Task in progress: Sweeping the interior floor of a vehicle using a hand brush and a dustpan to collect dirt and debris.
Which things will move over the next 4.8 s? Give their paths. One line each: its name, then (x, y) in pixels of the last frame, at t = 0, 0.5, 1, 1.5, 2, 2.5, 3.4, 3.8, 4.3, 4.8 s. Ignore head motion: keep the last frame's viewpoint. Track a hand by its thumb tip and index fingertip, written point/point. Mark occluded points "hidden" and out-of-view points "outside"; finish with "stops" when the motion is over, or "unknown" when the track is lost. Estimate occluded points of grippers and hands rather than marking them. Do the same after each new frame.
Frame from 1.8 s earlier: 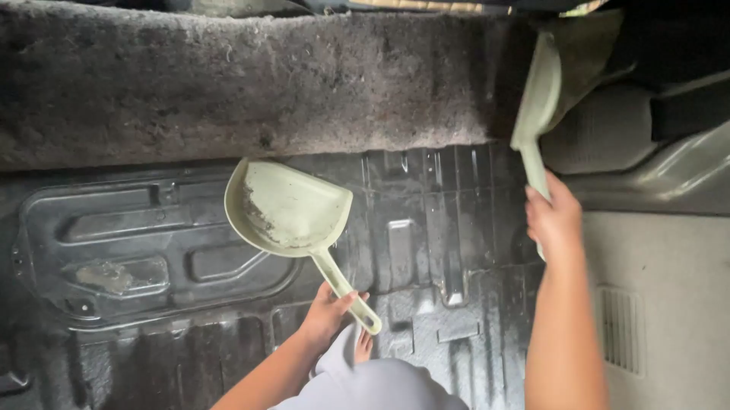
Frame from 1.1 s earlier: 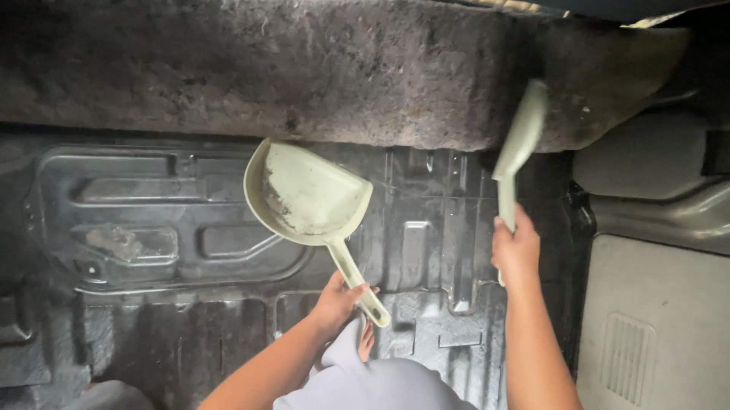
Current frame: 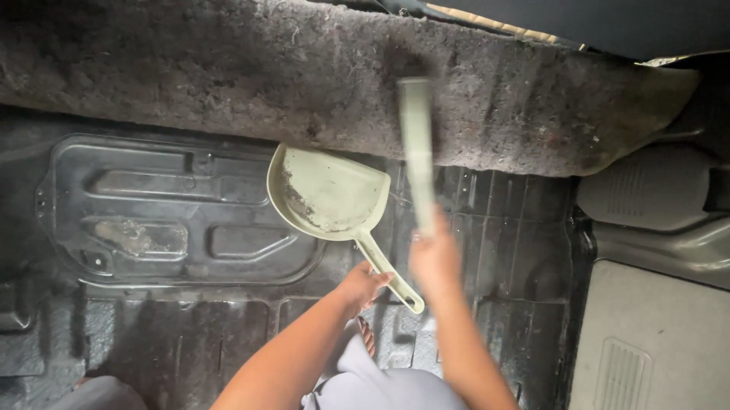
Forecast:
pale green plastic dustpan: (331, 199) (332, 195) (331, 196) (322, 209) (299, 207) (280, 211) (237, 206) (248, 201) (237, 200) (154, 178)
pale green hand brush: (419, 148) (461, 132) (434, 128) (367, 176) (291, 244) (280, 202) (263, 193) (284, 207) (326, 208) (402, 197)
left hand: (391, 276)/(380, 271) (395, 268)/(388, 265) (385, 276)/(381, 269) (373, 296)/(364, 286) (354, 298)/(351, 288) (341, 289)/(336, 276) (314, 281)/(307, 273) (320, 282)/(312, 271) (312, 276)/(310, 266) (250, 264)/(250, 249)
right hand: (416, 236)/(433, 209) (444, 224)/(465, 197) (427, 224)/(442, 194) (407, 252)/(398, 212) (368, 287)/(343, 254) (366, 259)/(341, 218) (337, 251)/(314, 218) (352, 264)/(334, 235) (384, 271)/(372, 238) (456, 250)/(450, 217)

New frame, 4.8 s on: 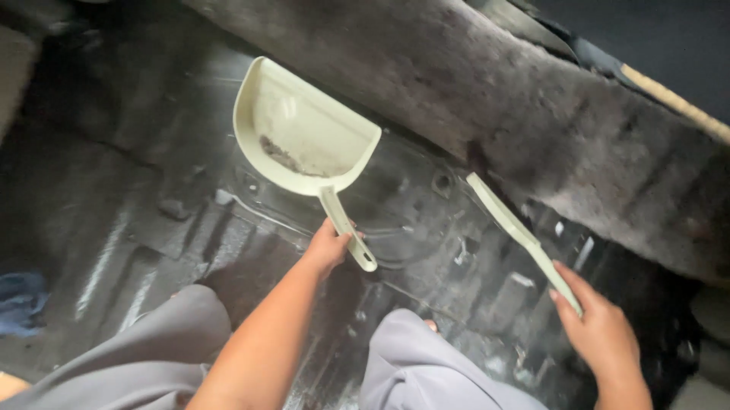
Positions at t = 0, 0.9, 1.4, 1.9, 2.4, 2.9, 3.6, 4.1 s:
pale green plastic dustpan: (305, 137) (178, 16) (139, 75) (118, 111) (154, 139) (157, 142) (151, 164) (164, 169)
pale green hand brush: (516, 230) (422, 167) (377, 151) (320, 136) (349, 140) (346, 141) (418, 62) (341, 108)
left hand: (348, 237)/(351, 226) (169, 173)/(166, 152) (170, 220)/(154, 207) (185, 229)/(168, 222) (194, 250)/(190, 246) (186, 256)/(185, 241) (182, 283)/(191, 264) (192, 278)/(199, 265)
right hand: (557, 298)/(559, 266) (468, 212)/(457, 192) (430, 188)/(418, 170) (379, 174)/(366, 157) (395, 189)/(388, 164) (389, 195)/(385, 169) (437, 140)/(447, 115) (380, 174)/(379, 144)

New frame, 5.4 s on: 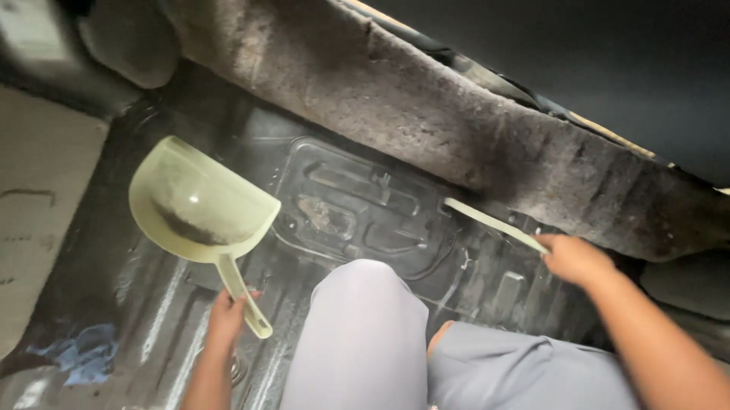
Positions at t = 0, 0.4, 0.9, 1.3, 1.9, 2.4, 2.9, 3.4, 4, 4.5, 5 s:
pale green plastic dustpan: (203, 208) (215, 196) (210, 220) (193, 224) (210, 273) (248, 274) (240, 291) (223, 292) (235, 290) (239, 288) (238, 300)
pale green hand brush: (502, 227) (453, 224) (416, 194) (533, 235) (493, 262) (508, 269) (461, 243) (461, 213) (410, 259) (405, 275) (406, 298)
left hand: (244, 299)/(253, 290) (252, 281)/(247, 273) (259, 299)/(258, 286) (262, 295)/(256, 287) (279, 330)/(279, 319) (291, 356)/(299, 362) (306, 358)/(298, 376) (292, 355)/(279, 368) (300, 356)/(283, 365) (300, 352)/(285, 363) (305, 359)/(291, 372)
right hand: (545, 256)/(528, 238) (499, 247)/(487, 234) (440, 230)/(433, 220) (577, 261)/(562, 247) (533, 297)/(519, 281) (548, 294)/(532, 281) (508, 270)/(491, 253) (497, 254)/(488, 236) (449, 290)/(439, 272) (454, 298)/(440, 284) (453, 324)/(439, 307)

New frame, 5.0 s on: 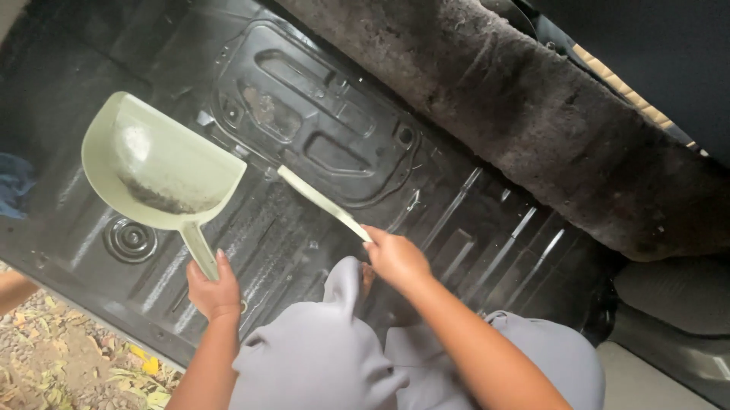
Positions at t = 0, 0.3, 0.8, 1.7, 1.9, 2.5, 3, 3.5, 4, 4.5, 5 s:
pale green plastic dustpan: (162, 170) (161, 175) (174, 165) (186, 144) (194, 140) (204, 131) (192, 136) (205, 142) (173, 186) (178, 234) (194, 229)
pale green hand brush: (327, 205) (445, 176) (465, 183) (518, 208) (460, 225) (465, 253) (442, 250) (411, 232) (381, 204) (334, 164) (302, 94)
left hand: (221, 254)/(204, 262) (220, 257)/(203, 266) (219, 255)/(208, 261) (223, 239)/(206, 246) (226, 237)/(209, 243) (233, 229)/(217, 234) (230, 232)/(216, 240) (233, 240)/(214, 241) (218, 276)/(205, 280) (212, 321)/(197, 317) (225, 309)/(218, 308)
right hand: (370, 244)/(365, 228) (472, 224)/(471, 205) (491, 226)/(493, 209) (551, 254)/(544, 234) (491, 270)/(486, 251) (506, 301)/(497, 280) (484, 297)/(475, 277) (442, 283)/(438, 265) (407, 253)/(407, 235) (371, 210)/(360, 189) (343, 136)/(341, 128)

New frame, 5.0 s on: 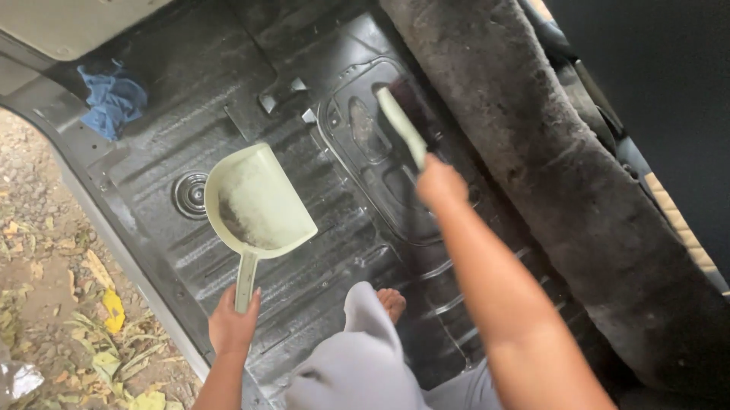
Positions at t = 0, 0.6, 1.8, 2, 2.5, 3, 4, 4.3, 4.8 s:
pale green plastic dustpan: (257, 207) (270, 190) (276, 177) (292, 183) (307, 176) (312, 179) (303, 182) (291, 179) (289, 178)
pale green hand brush: (406, 129) (337, 137) (486, 207) (447, 243) (471, 252) (479, 181) (485, 161) (519, 228) (506, 194)
left hand: (257, 291)/(246, 288) (268, 266)/(253, 263) (276, 263)/(260, 260) (285, 266)/(270, 259) (293, 261)/(277, 252) (293, 262)/(278, 254) (289, 263)/(274, 254) (280, 263)/(264, 256) (278, 262)/(264, 259)
right hand: (428, 177)/(425, 169) (381, 175)/(369, 158) (500, 274)/(503, 251) (464, 308)/(466, 283) (496, 317)/(493, 289) (520, 235)/(502, 218) (529, 215)/(511, 198) (569, 280)/(552, 261) (535, 248)/(530, 229)

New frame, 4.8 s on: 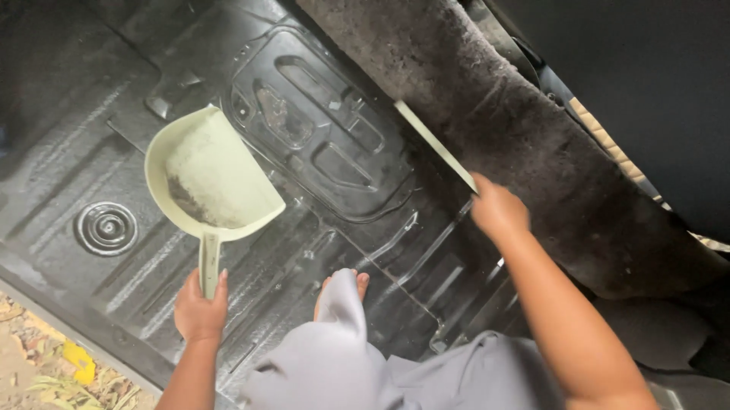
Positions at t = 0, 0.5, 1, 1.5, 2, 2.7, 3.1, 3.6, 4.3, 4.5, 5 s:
pale green plastic dustpan: (211, 182) (200, 185) (177, 173) (171, 192) (171, 189) (165, 196) (169, 203) (175, 200) (174, 208) (176, 212) (165, 214)
pale green hand brush: (439, 148) (481, 200) (478, 239) (457, 235) (418, 252) (389, 216) (382, 218) (398, 235) (342, 168) (332, 167) (308, 169)
left hand: (222, 275)/(207, 274) (214, 282)/(196, 277) (208, 272)/(180, 269) (207, 287)/(178, 286) (208, 285)/(182, 284) (205, 293)/(180, 294) (206, 298)/(182, 297) (212, 294)/(186, 294) (207, 298)/(191, 294) (209, 298)/(197, 299) (216, 295)/(194, 299)
right hand: (476, 198)/(469, 178) (527, 250)/(512, 229) (496, 298)/(496, 277) (470, 304)/(474, 279) (475, 305)/(465, 280) (448, 212)/(431, 202) (427, 206)/(418, 201) (442, 218)/(431, 213) (373, 229)/(371, 203) (375, 230)/(369, 203) (350, 241)/(349, 214)

